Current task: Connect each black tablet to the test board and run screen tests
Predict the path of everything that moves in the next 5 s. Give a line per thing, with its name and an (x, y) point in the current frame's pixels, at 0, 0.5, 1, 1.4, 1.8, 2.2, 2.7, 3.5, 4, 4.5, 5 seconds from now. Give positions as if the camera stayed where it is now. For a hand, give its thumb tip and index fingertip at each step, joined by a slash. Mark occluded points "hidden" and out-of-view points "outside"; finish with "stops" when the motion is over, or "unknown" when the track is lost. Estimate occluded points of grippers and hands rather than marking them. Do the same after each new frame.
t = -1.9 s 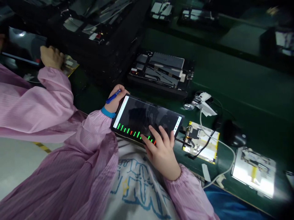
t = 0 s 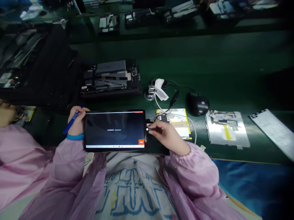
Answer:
black adapter cable: (174, 100) (172, 100) (171, 99) (167, 101) (165, 103) (164, 104) (163, 105) (165, 103) (172, 104) (170, 105) (159, 111)
right hand: (150, 130)/(148, 129) (148, 130)/(147, 130) (148, 132)/(151, 134) (146, 132)/(148, 134) (147, 134)/(145, 132) (146, 133)/(144, 133) (147, 133)/(144, 134) (173, 124)/(173, 123) (169, 129)/(170, 129) (165, 129)/(166, 125) (153, 128)/(157, 125)

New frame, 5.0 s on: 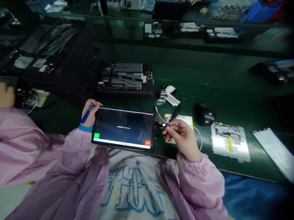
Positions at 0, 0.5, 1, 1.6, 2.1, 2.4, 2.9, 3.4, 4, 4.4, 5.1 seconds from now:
black adapter cable: (175, 112) (176, 112) (178, 111) (178, 110) (178, 110) (177, 111) (175, 115) (178, 108) (182, 105) (181, 109) (182, 102)
right hand: (166, 128)/(168, 126) (158, 127)/(159, 127) (158, 130)/(160, 130) (157, 130)/(159, 130) (154, 130)/(157, 131) (155, 132)/(154, 130) (156, 134)/(154, 135) (196, 107)/(203, 106) (175, 123)/(172, 119) (168, 132)/(162, 128) (164, 114)/(166, 110)

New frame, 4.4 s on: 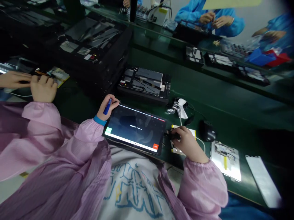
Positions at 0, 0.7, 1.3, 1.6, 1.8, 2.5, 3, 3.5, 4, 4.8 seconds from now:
black tablet: (136, 127) (136, 128) (137, 129) (138, 129) (137, 129) (137, 130) (142, 124) (139, 129) stops
black adapter cable: (188, 120) (192, 115) (191, 118) stops
right hand: (176, 139)/(170, 135) (177, 122)/(179, 118) (112, 155)/(111, 136) (141, 150)/(144, 138) (142, 150)/(141, 141) (165, 137)/(173, 124) (181, 130)/(176, 124) unknown

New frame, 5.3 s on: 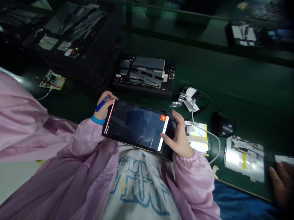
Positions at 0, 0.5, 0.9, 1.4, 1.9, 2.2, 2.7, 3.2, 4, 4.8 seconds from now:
black tablet: (137, 126) (135, 126) (135, 124) (134, 125) (134, 125) (133, 123) (134, 123) (134, 125) (130, 130) (138, 130)
blue pen: (102, 103) (102, 102) (102, 102) (102, 102) (102, 102) (101, 101) (101, 101) (102, 104) (95, 119) (98, 144)
left hand: (115, 100)/(111, 98) (115, 99)/(111, 97) (116, 97)/(112, 96) (115, 99)/(111, 96) (115, 99)/(111, 97) (114, 98)/(111, 96) (114, 98)/(111, 96) (115, 102)/(110, 98) (107, 112)/(101, 107) (106, 140)/(107, 142)
right hand: (160, 133)/(172, 113) (169, 143)/(186, 123) (184, 132)/(191, 123) (186, 136)/(183, 127) (177, 137)/(177, 134) (180, 137)/(178, 133) (183, 136)/(182, 135) (182, 136)/(180, 136) (179, 136)/(180, 134) (168, 141)/(162, 130)

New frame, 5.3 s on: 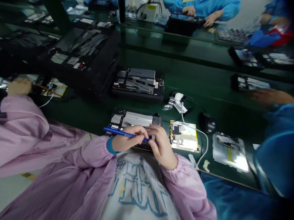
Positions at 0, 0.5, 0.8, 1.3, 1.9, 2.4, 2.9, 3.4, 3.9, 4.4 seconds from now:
black tablet: (136, 125) (137, 127) (137, 127) (136, 125) (133, 129) (174, 87) (155, 71) (139, 57) stops
blue pen: (125, 134) (138, 137) (140, 138) (134, 133) (95, 120) (95, 109) (95, 109) (97, 110) (84, 119) (92, 127)
black tablet: (139, 82) (139, 82) (139, 82) (139, 82) (139, 82) (139, 82) (139, 82) (133, 82) (135, 115) (127, 129)
left hand: (144, 136)/(145, 139) (152, 144)/(150, 142) (150, 143)/(150, 143) (149, 133)/(144, 134) (109, 115)/(108, 118) (100, 105)/(103, 108) (105, 105)/(108, 111) (107, 106)/(109, 110) (93, 107)/(95, 108) (104, 120)/(102, 118)
right hand: (150, 138)/(146, 134) (172, 105)/(170, 106) (169, 107)/(168, 110) (156, 135)/(156, 137) (153, 137)/(158, 129) (204, 99)/(209, 90) unknown

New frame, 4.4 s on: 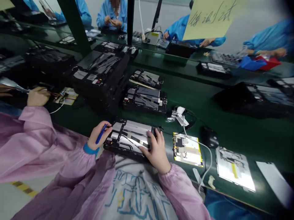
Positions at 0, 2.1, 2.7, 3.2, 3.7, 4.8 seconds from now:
blue pen: (101, 134) (96, 133) (172, 139) (172, 141) (171, 143) (175, 144)
black tablet: (133, 138) (136, 138) (148, 146) stops
left hand: (113, 128)/(111, 126) (115, 126)/(101, 119) (177, 138)/(178, 137) (176, 138)/(177, 137) (178, 141)/(177, 140) (178, 141)/(179, 140)
right hand: (142, 145)/(149, 131) (163, 141)/(155, 137) (184, 145)/(181, 143) (174, 149)/(178, 142) stops

